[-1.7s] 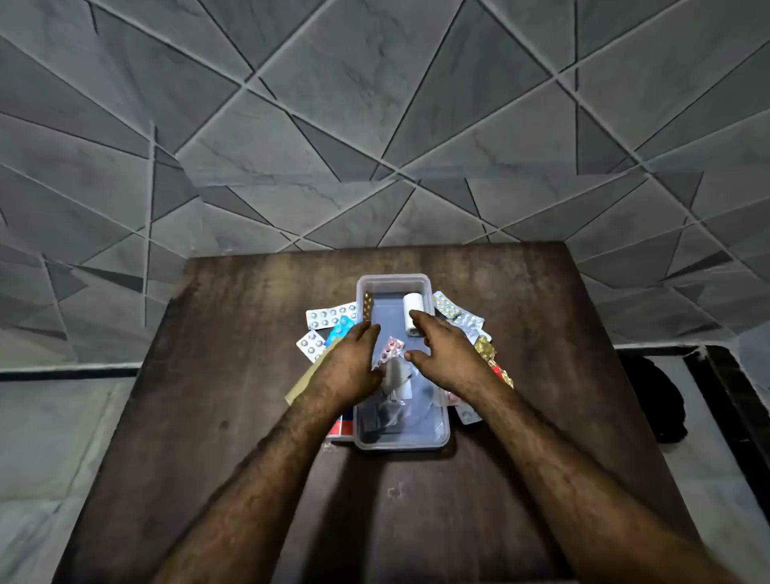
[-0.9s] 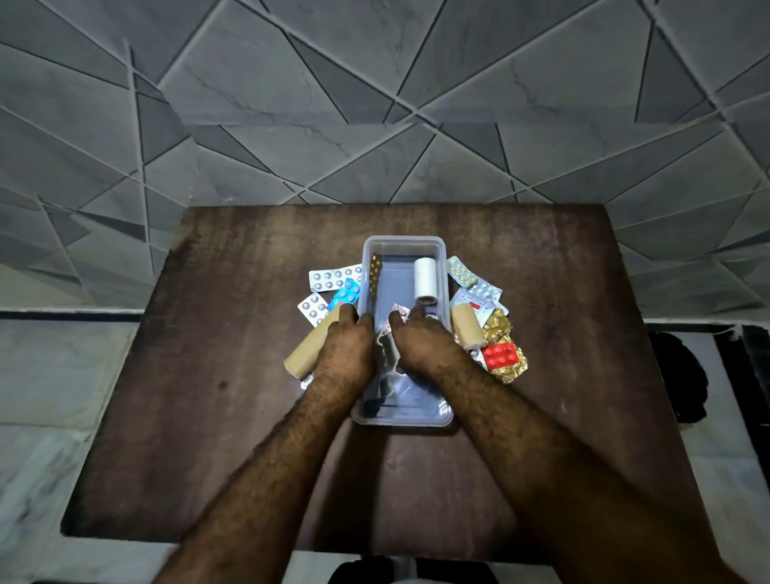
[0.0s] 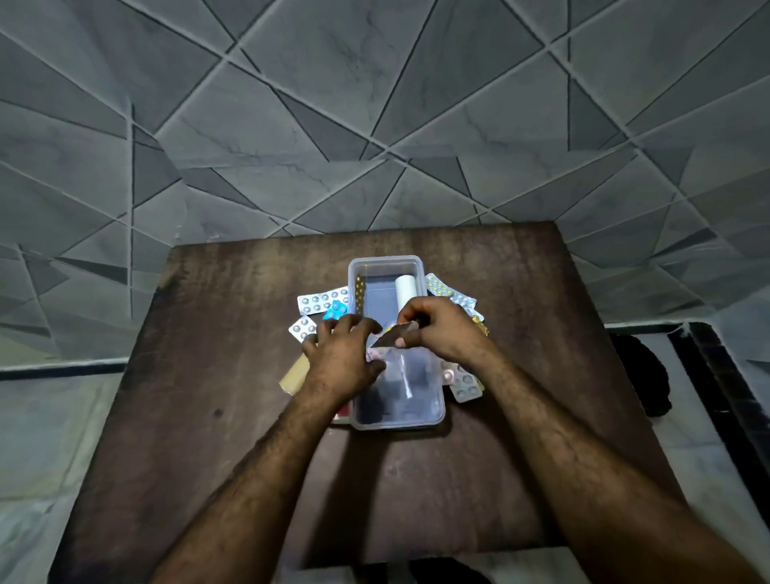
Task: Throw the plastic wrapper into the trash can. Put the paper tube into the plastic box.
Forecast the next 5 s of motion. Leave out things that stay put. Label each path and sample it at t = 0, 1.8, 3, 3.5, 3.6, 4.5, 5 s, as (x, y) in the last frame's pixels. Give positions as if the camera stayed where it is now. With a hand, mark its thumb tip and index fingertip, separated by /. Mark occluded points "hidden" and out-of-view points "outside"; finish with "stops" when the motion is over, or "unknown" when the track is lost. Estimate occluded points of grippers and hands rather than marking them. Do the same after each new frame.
clear plastic wrapper: (390, 340) (684, 357) hidden hidden hidden hidden hidden
left hand: (381, 357)/(374, 322) (670, 351)/(674, 354) (710, 324)/(715, 325) (703, 238)/(696, 221) (675, 232)/(669, 212) (384, 342)/(367, 320) (342, 324)/(336, 315)
right hand: (398, 348)/(398, 329) (674, 368)/(666, 374) (715, 331)/(708, 325) (705, 242)/(703, 231) (685, 232)/(686, 218) (432, 343)/(434, 329) (450, 328)/(445, 319)

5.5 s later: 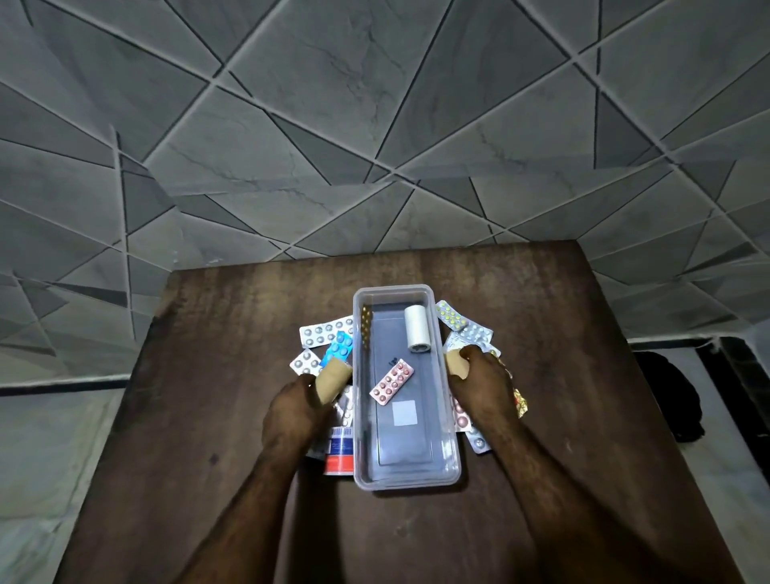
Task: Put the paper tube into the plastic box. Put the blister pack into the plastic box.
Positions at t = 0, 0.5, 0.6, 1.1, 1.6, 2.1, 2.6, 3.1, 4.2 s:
long tan paper tube: (328, 384) (371, 343) (378, 339) (393, 362) stops
short tan paper tube: (457, 364) (427, 327) (414, 322) (389, 318) stops
dark blister pack with white back: (465, 353) (465, 353) (465, 353) (465, 353) (465, 353) (462, 350) (465, 351) (446, 335) hidden
left hand: (337, 405)/(321, 390) (392, 333)/(360, 318) (394, 330)/(363, 317) (375, 341)/(367, 324) (330, 356)/(324, 353) (346, 402)/(325, 380) (348, 420)/(330, 394) (331, 356)/(333, 353) (391, 360)/(386, 358)
right hand: (449, 378)/(460, 359) (416, 336)/(435, 315) (406, 330)/(424, 312) (396, 328)/(397, 314) (468, 342)/(472, 335) (461, 366)/(482, 351) (473, 359)/(475, 353) (453, 346)/(460, 344) (406, 384)/(413, 371)

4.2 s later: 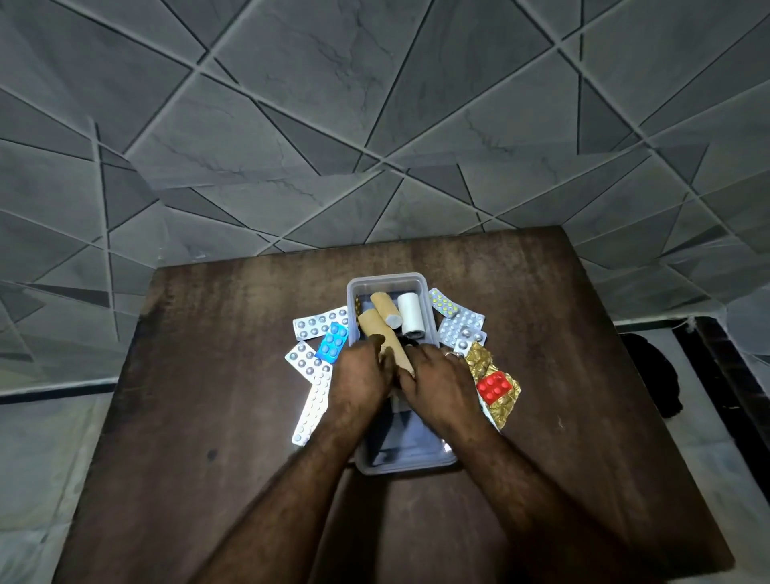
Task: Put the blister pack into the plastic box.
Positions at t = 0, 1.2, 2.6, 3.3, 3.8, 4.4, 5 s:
red, white and blue tape roll: hidden (341, 442) (395, 429) (382, 430) stops
long silver blister pack: hidden (469, 420) hidden (410, 431) stops
white blister pack with many small pills: (312, 412) (312, 412) (312, 412) (312, 412) (324, 402) (317, 410) (376, 368)
long pink blister pack: (450, 382) (450, 382) (450, 382) (450, 382) (450, 382) (454, 385) (414, 375)
left hand: (388, 346)/(383, 345) (353, 480)/(349, 415) (396, 449)/(389, 392) (399, 406)/(388, 369) (339, 427)/(301, 411) (313, 414)/(297, 410) (379, 384)/(367, 374)
right hand: (403, 370)/(409, 358) (453, 412)/(481, 398) (416, 406)/(415, 378) (415, 389)/(413, 383) (448, 399)/(466, 399) (452, 398)/(462, 398) (424, 392)/(430, 387)

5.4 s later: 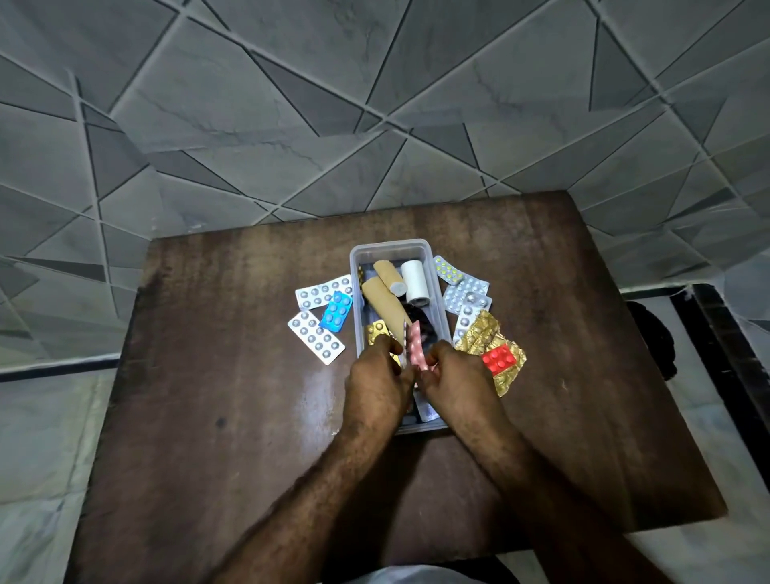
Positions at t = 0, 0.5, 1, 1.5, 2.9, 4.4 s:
long pink blister pack: (416, 346) (422, 374) (436, 385) (436, 385) (436, 385) hidden
silver ten-pill blister pack: (315, 336) (315, 336) (315, 336) (315, 329) (305, 319) (381, 347)
red blister pack: (499, 359) (499, 359) (497, 350) (502, 349) (433, 318) (434, 363)
left hand: (414, 363)/(402, 353) (415, 371)/(413, 353) (350, 324)/(350, 318) (338, 337)/(298, 334) (317, 337)/(297, 327) (328, 316)/(320, 310)
right hand: (422, 365)/(429, 354) (433, 371)/(432, 367) (468, 361)/(499, 345) (474, 368)/(504, 343) (441, 325)/(446, 322) (474, 320)/(488, 312)

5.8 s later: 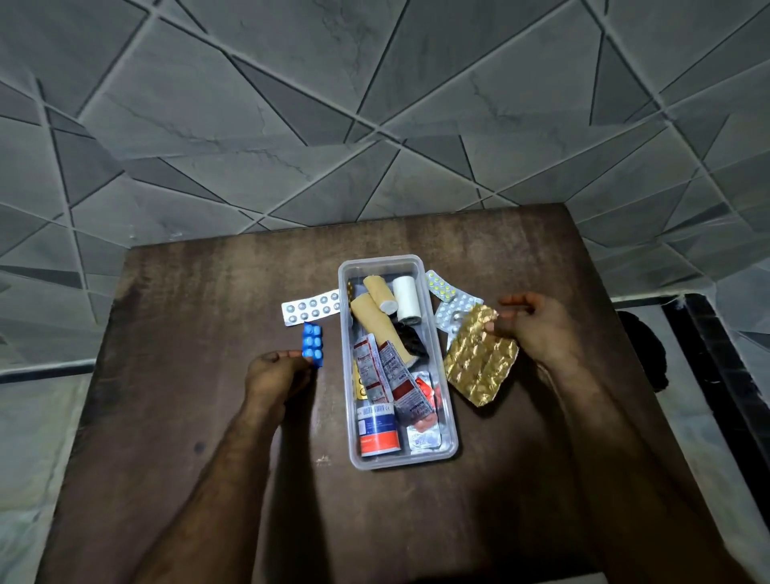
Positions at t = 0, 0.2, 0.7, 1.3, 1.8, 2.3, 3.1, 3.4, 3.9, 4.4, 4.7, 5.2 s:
blue blister pack: (313, 343) (307, 336) (369, 337) (366, 348) (368, 342) (370, 336) (361, 340) stops
large gold foil pill strip: (481, 355) (455, 307) (381, 315) (382, 286) (381, 283) (380, 294) stops
silver blister pack with large pills: (458, 321) (458, 321) (458, 321) (458, 321) (458, 321) (459, 323) (460, 325) (426, 309) (387, 343) stops
white ten-pill blister pack: (310, 308) (310, 308) (310, 308) (310, 308) (310, 308) (310, 308) (310, 308) (310, 308) (310, 308) (319, 305) (313, 304) (290, 336)
left hand: (308, 363)/(308, 358) (304, 353)/(301, 347) (360, 354)/(359, 350) (371, 357)/(368, 351) (371, 353)/(366, 352) (367, 344)/(365, 346) (353, 339)/(350, 340) (317, 337)/(317, 334) (313, 339)/(310, 329) (311, 323)/(301, 302) (302, 325)/(293, 310) (292, 351)/(284, 347)
right hand: (486, 333)/(495, 305) (462, 289)/(467, 254) (387, 311)/(367, 269) (369, 343)/(360, 308) (370, 322)/(369, 288) (395, 291)/(401, 277) (458, 330)/(473, 329) (431, 319)/(430, 311) (380, 370)/(389, 346) (453, 313)/(458, 303) (460, 319)/(483, 312) (455, 323)/(472, 319)

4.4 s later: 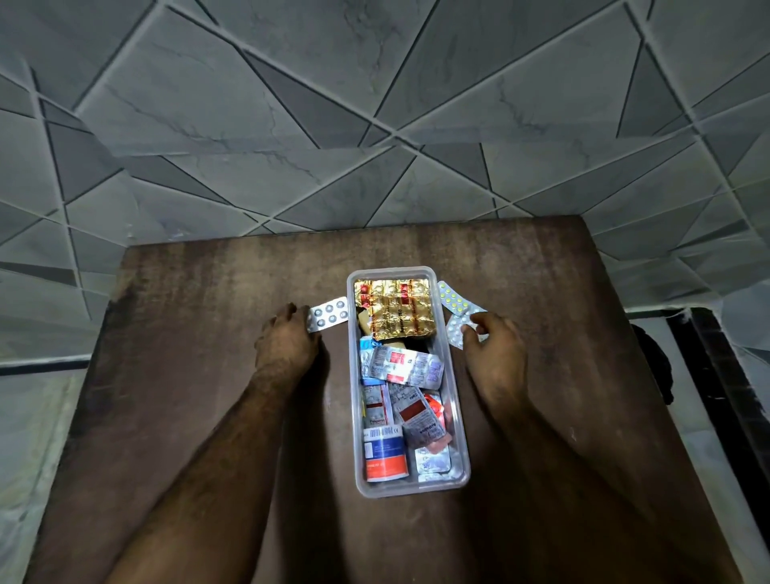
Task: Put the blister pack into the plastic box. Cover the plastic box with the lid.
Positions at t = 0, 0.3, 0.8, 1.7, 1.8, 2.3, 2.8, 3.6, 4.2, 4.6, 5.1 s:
white ten-pill blister pack: (325, 315) (319, 314) (294, 348) (381, 382) (381, 405) (373, 402) (379, 425) stops
wide silver blister pack: (463, 328) (470, 327) (469, 330) (413, 381) (412, 397) (413, 411) stops
small yellow-pill blister pack with blue back: (454, 299) (454, 299) (454, 299) (454, 299) (454, 299) (454, 299) (454, 299) (448, 296) (425, 311) (396, 321) (406, 326)
left hand: (316, 334)/(306, 311) (306, 335)/(297, 319) (295, 363)/(288, 359) (388, 442)/(384, 409) (404, 474)/(404, 432) (413, 473)/(408, 457) (351, 380)/(354, 372) (361, 362)/(355, 350) (362, 366)/(354, 355) (365, 379)/(361, 367) (366, 390)/(361, 367)
right hand: (467, 330)/(471, 319) (472, 335)/(496, 328) (467, 339)/(484, 334) (437, 408)/(434, 409) (433, 421)/(430, 423) (422, 451)/(423, 444) (467, 326)/(472, 329) (442, 309)/(459, 302) (422, 316)/(419, 302) (396, 338)/(397, 321) (465, 346)/(463, 348)

